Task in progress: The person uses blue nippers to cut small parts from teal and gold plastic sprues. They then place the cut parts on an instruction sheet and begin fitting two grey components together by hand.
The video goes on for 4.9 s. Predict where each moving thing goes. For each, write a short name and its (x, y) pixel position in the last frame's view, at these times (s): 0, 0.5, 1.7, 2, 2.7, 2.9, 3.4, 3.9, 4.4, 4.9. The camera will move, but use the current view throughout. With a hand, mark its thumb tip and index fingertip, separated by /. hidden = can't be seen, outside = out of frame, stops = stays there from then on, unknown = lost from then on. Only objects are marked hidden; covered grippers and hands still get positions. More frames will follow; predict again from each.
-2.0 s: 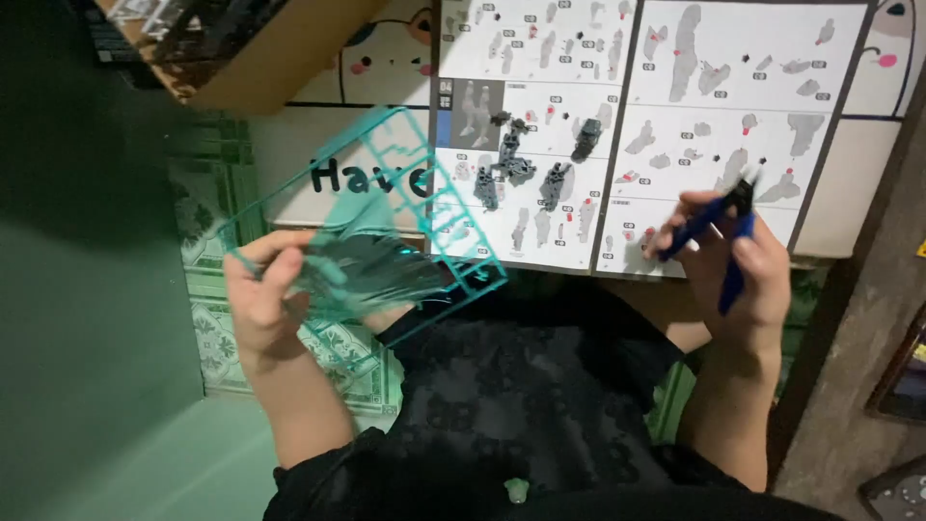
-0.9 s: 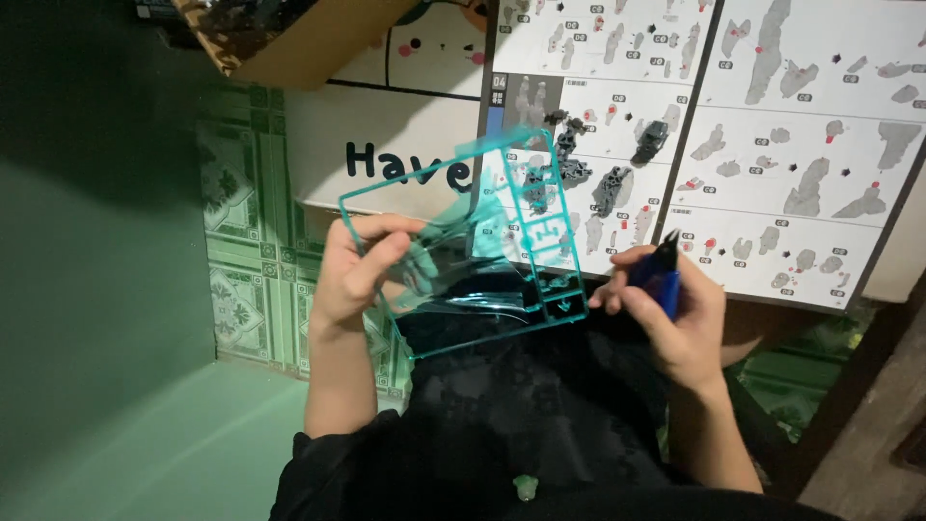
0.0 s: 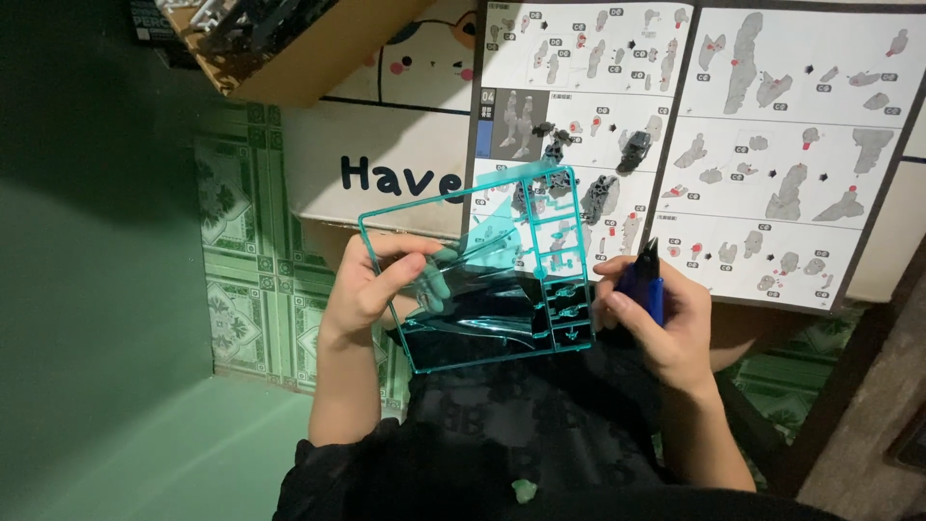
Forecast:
translucent teal sprue: (477, 272) (484, 284) (428, 251) (431, 255) (457, 272) (458, 273) (478, 338) (531, 390) (539, 367) (507, 400)
blue nippers: (644, 282) (649, 280) (622, 307) (619, 307) (614, 318) (612, 320) (571, 351) (567, 388) (577, 353) (624, 435)
left hand: (430, 262)/(448, 258) (437, 270)/(456, 270) (379, 249)/(391, 250) (383, 251)/(395, 253) (400, 265)/(422, 255) (402, 267)/(423, 258) (416, 325)/(428, 302) (488, 360)/(493, 306) (482, 339)/(466, 291) (450, 373)/(426, 326)
right hand: (605, 296)/(599, 276) (614, 289)/(605, 270) (623, 311)/(604, 327) (623, 307)/(597, 323) (595, 342)/(578, 324) (592, 342)/(575, 319) (543, 369)/(527, 333) (551, 429)/(510, 360) (555, 392)/(546, 344) (622, 463)/(587, 385)

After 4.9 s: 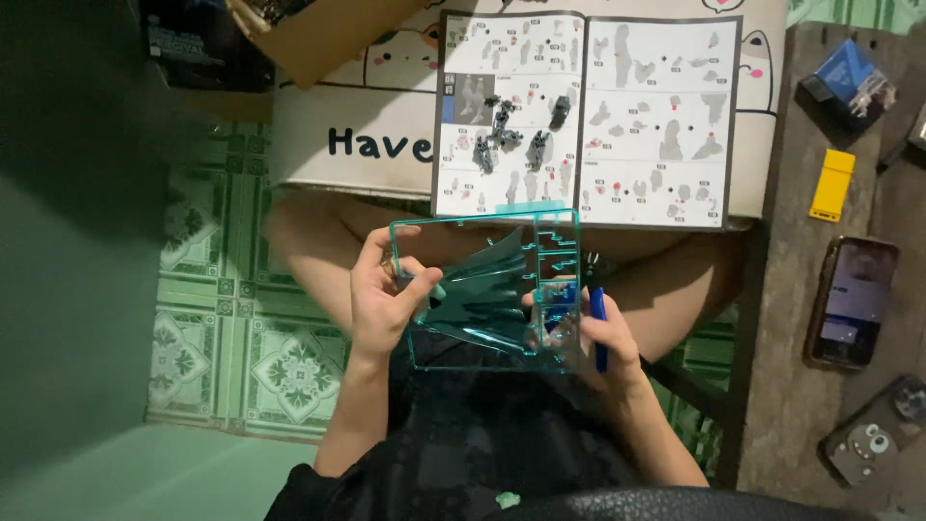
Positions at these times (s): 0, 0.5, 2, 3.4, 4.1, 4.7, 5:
translucent teal sprue: (486, 292) (488, 338) (509, 246) (606, 238) (509, 227) (629, 233) (643, 252)
blue nippers: (586, 307) (602, 344) (525, 381) (576, 292) (546, 287) (563, 275) (568, 291)
left hand: (435, 272)/(413, 232) (416, 313)/(404, 267) (439, 320)/(446, 300) (513, 275)/(505, 260) (429, 245)/(426, 234) (537, 246)/(532, 251) (537, 254)/(532, 257)
right hand: (588, 321)/(551, 282) (588, 378)/(561, 321) (513, 371)/(505, 324) (561, 301)/(545, 279) (523, 294)/(521, 265) (538, 291)/(549, 249) (547, 301)/(562, 252)

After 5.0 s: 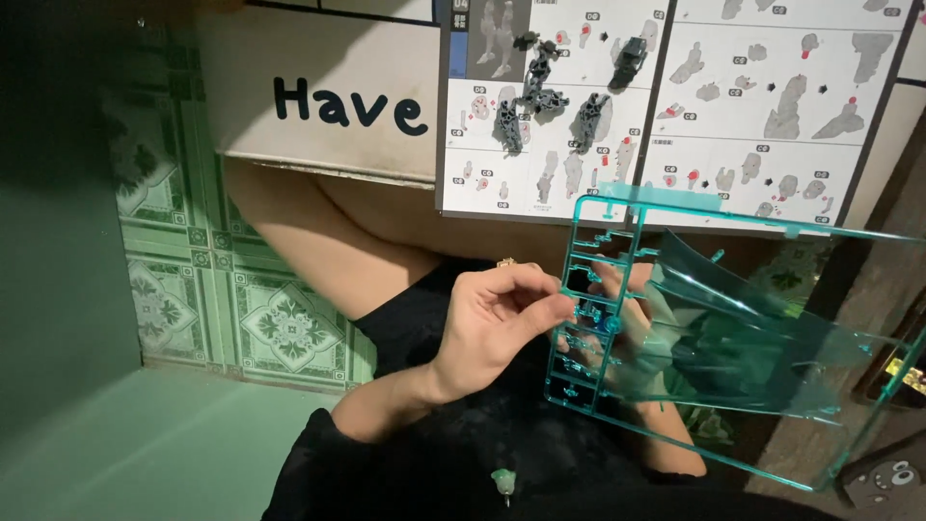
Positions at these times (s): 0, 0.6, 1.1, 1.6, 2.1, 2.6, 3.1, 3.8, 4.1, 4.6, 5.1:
translucent teal sprue: (731, 336) (735, 373) (740, 383) (733, 384) (735, 358) (692, 241) (663, 151) (660, 201) (613, 118) (535, 224) (541, 231)
blue nippers: (600, 318) (605, 337) (611, 347) (605, 342) (673, 298) (779, 294) (769, 192) (837, 169) (758, 233) (741, 155) (661, 289)
left hand: (569, 304)/(562, 302) (572, 321)/(571, 319) (578, 336)/(578, 328) (573, 334)/(575, 327) (562, 315)/(560, 309) (546, 231)/(544, 217) (538, 142)/(539, 126) (553, 251)/(584, 224) (559, 245)/(566, 190) (533, 321)/(568, 252) (537, 307)/(569, 232)
right hand: (571, 325)/(598, 266) (578, 312)/(601, 277) (580, 348)/(601, 285) (607, 308)/(602, 290) (639, 291)/(653, 271) (768, 320)/(760, 258) (746, 206)/(746, 171) (846, 196)/(790, 141) (720, 255)/(734, 196) (684, 200)/(669, 147) (628, 277)/(644, 221)

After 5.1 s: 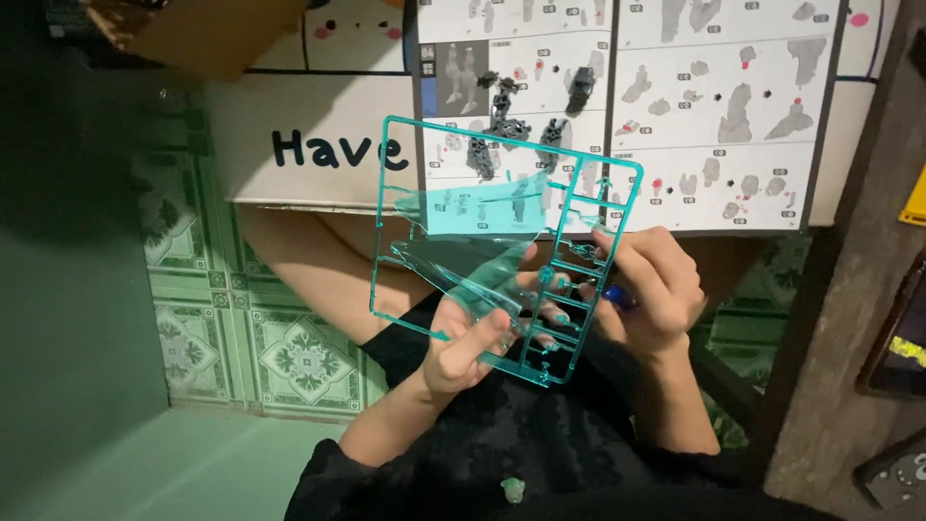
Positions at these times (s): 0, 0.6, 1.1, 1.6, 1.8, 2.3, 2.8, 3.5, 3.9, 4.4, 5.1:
translucent teal sprue: (501, 249) (516, 258) (523, 258) (527, 262) (520, 269) (506, 285) (511, 281) (469, 257) (497, 304) (500, 310) (446, 307)
blue nippers: (613, 294) (593, 300) (593, 304) (583, 297) (574, 298) (566, 307) (555, 305) (517, 293) (556, 340) (550, 344) (527, 335)
tiny teal part: hidden hidden hidden hidden hidden hidden hidden (433, 228) (512, 200) stops
left hand: (501, 317)/(528, 248) (508, 330)/(540, 260) (505, 323)/(541, 258) (386, 292)/(422, 245) (408, 306)/(410, 294) (522, 305)/(521, 301) (516, 301)/(513, 298) (432, 231)/(424, 226) (480, 204)/(487, 204) (474, 195)/(483, 176) (370, 361)/(373, 334)
right hand: (584, 285)/(593, 234) (568, 305)/(577, 245) (575, 317)/(582, 251) (562, 273)/(570, 254) (544, 288)/(561, 258) (537, 297)/(553, 264) (532, 296)/(542, 263) (489, 299)/(486, 262) (517, 356)/(520, 308) (529, 368)/(522, 315) (499, 353)/(478, 304)

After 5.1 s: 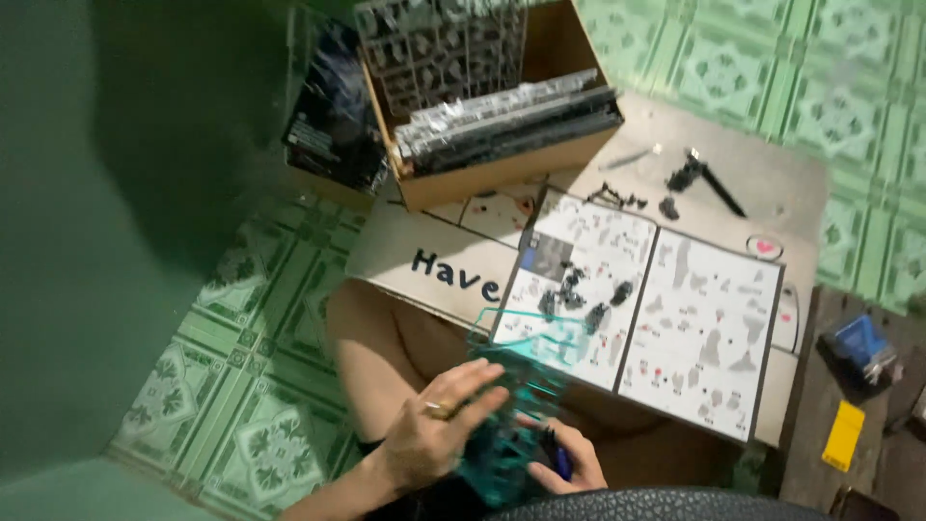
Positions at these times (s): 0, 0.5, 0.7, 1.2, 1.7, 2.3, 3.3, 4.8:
translucent teal sprue: (514, 405) (437, 296) (470, 284) (510, 268) (471, 103) (430, 93) (408, 25) (408, 25)
blue nippers: (560, 459) (620, 374) (597, 330) (620, 311) (680, 348) (707, 393) (686, 393) (685, 386)
left hand: (473, 414)/(500, 385) (416, 329)/(422, 270) (422, 310)/(439, 254) (407, 253)/(410, 236) (350, 90)/(352, 26) (395, 77)/(416, 54) (404, 201)/(415, 191) (399, 123)/(403, 104)
right hand: (532, 470)/(523, 421) (593, 375)/(589, 346) (561, 336)/(564, 297) (587, 316)/(588, 296) (656, 322)/(666, 303) (690, 379)/(694, 358) (683, 394)/(699, 371) unknown

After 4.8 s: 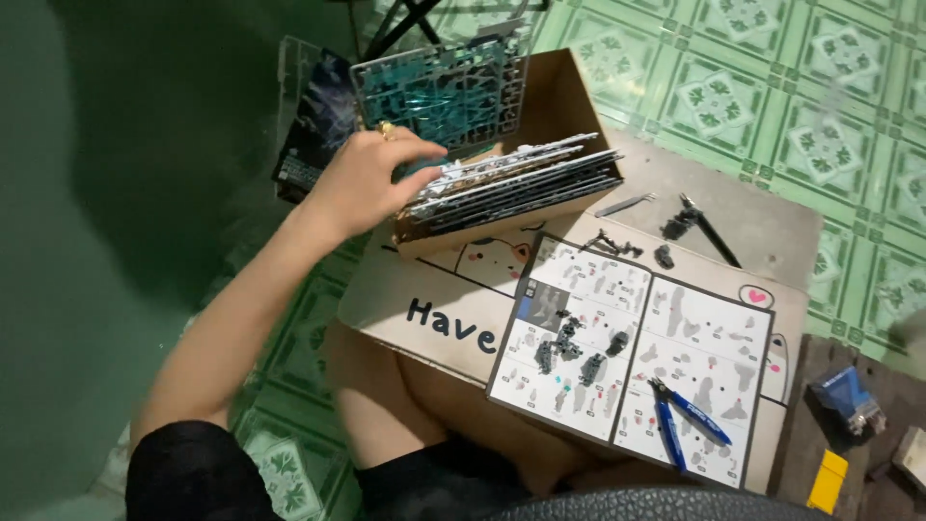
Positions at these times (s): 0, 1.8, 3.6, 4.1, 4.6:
gold sprue: hidden (504, 179) (477, 162) (483, 132) (452, 356)
light grey sprue: (502, 159) (508, 118) (511, 173) stops
left hand: (436, 170)/(439, 153) (463, 120)/(471, 105) (410, 150)/(424, 132) (386, 97)/(394, 78) (309, 306)/(331, 276)

